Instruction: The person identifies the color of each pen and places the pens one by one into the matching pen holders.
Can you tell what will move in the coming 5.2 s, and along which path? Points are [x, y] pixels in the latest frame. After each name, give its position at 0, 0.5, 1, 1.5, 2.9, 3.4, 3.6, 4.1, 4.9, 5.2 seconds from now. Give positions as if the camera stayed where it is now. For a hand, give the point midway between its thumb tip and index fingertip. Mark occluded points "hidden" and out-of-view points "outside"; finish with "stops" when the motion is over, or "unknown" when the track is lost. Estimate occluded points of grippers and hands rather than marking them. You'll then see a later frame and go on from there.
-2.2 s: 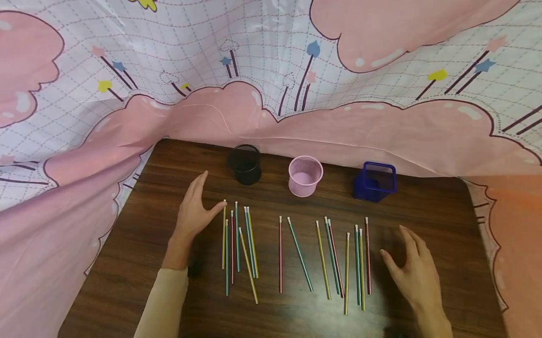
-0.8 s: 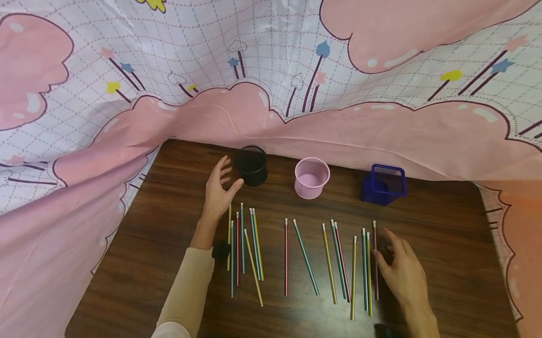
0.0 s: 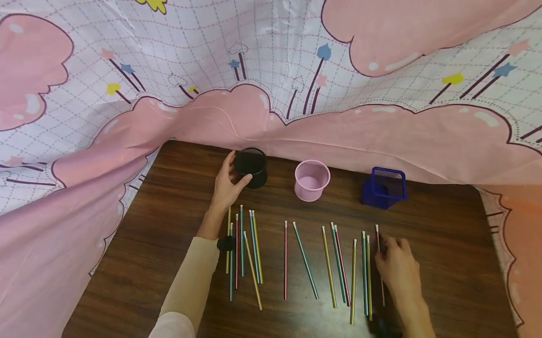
red pencil with white eraser: [380, 265] [379, 265] [380, 265] [371, 252] [332, 217] [326, 207] [322, 203] [315, 198] [304, 187] [302, 181]
right hand: [383, 242] [381, 240] [383, 240] [378, 232] [344, 206] [338, 197] [333, 194] [326, 187] [316, 176] [312, 171]

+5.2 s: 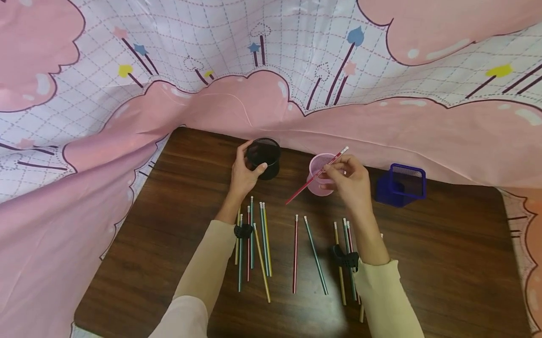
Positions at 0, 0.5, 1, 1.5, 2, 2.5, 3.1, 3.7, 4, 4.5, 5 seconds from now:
red pencil with white eraser: [317, 176] [315, 164] [310, 157] [306, 147] [302, 140] [294, 143] [278, 156] stops
right hand: [330, 165] [330, 154] [325, 147] [321, 140] [317, 134] [308, 136] [305, 135] [316, 142] [319, 145] [330, 153] [342, 162]

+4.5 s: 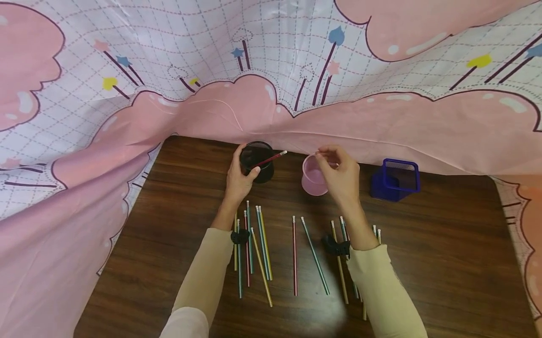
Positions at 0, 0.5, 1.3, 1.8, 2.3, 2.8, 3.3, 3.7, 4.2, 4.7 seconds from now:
red pencil with white eraser: [347, 235] [347, 235] [347, 235] [347, 235] [347, 235] [347, 235] [347, 235] [347, 235] [350, 262] [349, 261]
right hand: [321, 152] [334, 160] [349, 177] [352, 190] [353, 201] [352, 209] [352, 216] [349, 218] stops

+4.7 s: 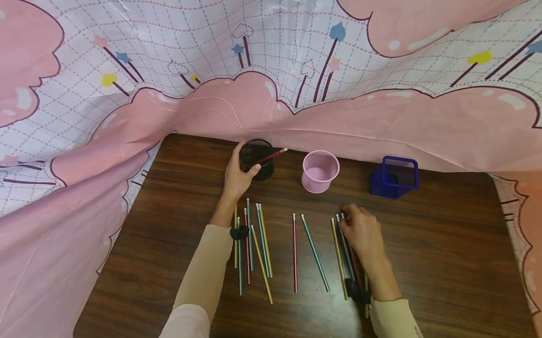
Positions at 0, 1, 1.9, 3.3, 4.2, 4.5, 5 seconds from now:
red pencil with white eraser: [352, 254] [346, 243] [327, 219] [306, 185] [301, 169] [301, 165] [298, 155]
right hand: [346, 214] [352, 206] [342, 180] [330, 153] [327, 145] [327, 141] [324, 132]

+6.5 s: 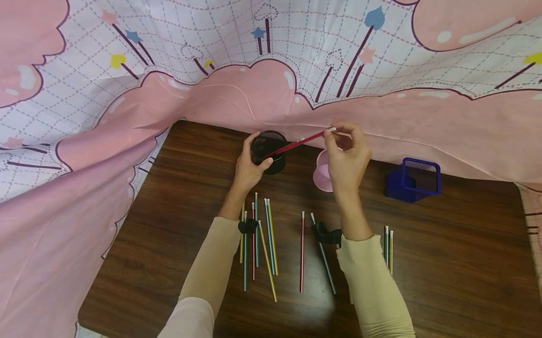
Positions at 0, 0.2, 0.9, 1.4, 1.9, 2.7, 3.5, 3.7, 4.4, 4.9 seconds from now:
red pencil with white eraser: [301, 143] [296, 144] [284, 145] stops
right hand: [331, 129] [327, 130] [325, 137] [327, 159] [327, 171] [323, 192] [315, 206] [313, 209] [305, 220] [304, 222]

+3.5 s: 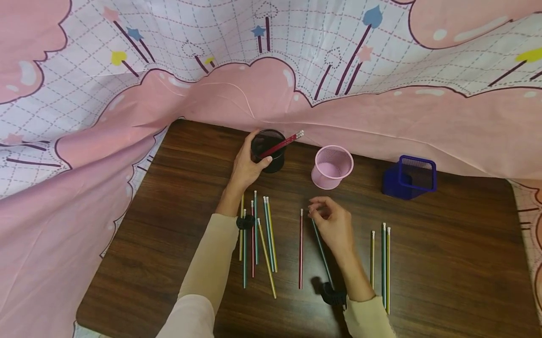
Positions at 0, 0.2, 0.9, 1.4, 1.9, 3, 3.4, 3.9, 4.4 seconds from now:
red pencil with white eraser: [301, 249] [301, 249] [301, 249] [300, 248] [300, 248] [302, 198] [311, 176] [316, 156] [317, 143]
right hand: [314, 204] [312, 206] [304, 218] [303, 219] [305, 222] [319, 182] [331, 165] [333, 150] [337, 137]

